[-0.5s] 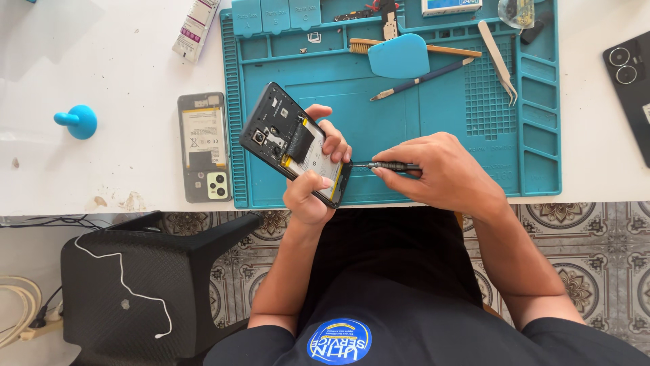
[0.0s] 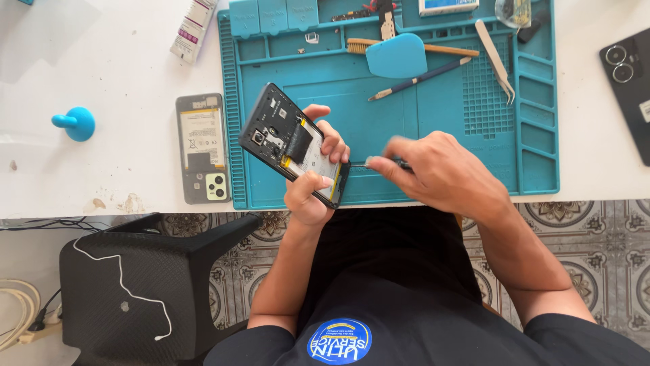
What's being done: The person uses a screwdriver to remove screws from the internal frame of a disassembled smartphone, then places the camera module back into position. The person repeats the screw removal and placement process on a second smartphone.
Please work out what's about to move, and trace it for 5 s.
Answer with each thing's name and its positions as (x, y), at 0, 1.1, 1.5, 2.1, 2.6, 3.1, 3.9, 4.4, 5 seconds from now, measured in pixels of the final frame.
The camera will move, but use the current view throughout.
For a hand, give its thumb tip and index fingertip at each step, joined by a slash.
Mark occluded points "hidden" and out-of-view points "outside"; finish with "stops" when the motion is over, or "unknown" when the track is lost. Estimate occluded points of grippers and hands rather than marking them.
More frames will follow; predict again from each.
opened smartphone with exposed battery: (297, 145) outside outside outside outside outside outside outside outside
black precision screwdriver: (386, 165) (398, 39) (399, 41) (401, 61) (375, 68) (378, 70) (395, 53) (388, 98) (384, 118)
left hand: (321, 181)/(322, 110) (310, 17)/outside (315, 22)/outside (311, 23)/outside (317, 28)/outside (317, 29)/outside (317, 23)/outside stops
right hand: (375, 167)/(391, 163) (380, 42)/(392, 33) (383, 48)/(401, 30) (388, 68)/(394, 50) (382, 76)/(380, 54) (381, 79)/(381, 56) (388, 64)/(397, 51) (386, 110)/(361, 97) (387, 125)/(373, 111)

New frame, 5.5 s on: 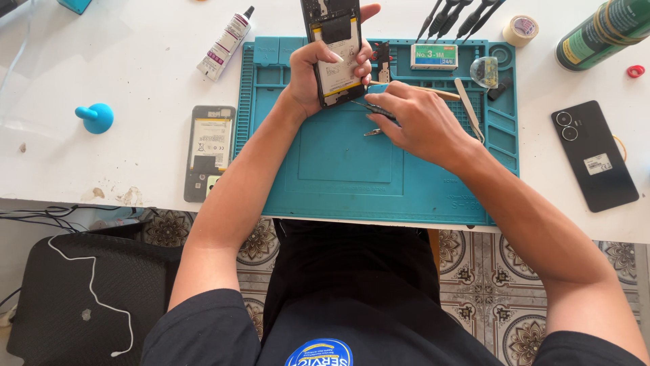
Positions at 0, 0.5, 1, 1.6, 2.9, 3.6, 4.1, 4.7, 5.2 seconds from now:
left hand: (330, 63)/(376, 4) (330, 60)/(374, 5) (332, 49)/(368, 12) (336, 55)/(370, 18) (330, 55)/(366, 16) (328, 53)/(362, 16) (334, 61)/(367, 18) stops
right hand: (372, 120)/(368, 99) (368, 118)/(361, 100) (378, 106)/(392, 117) (373, 112)/(387, 105) (369, 105)/(376, 101) (371, 112)/(378, 105) (368, 117)/(382, 100) (365, 120)/(381, 104) (362, 116)/(388, 121)

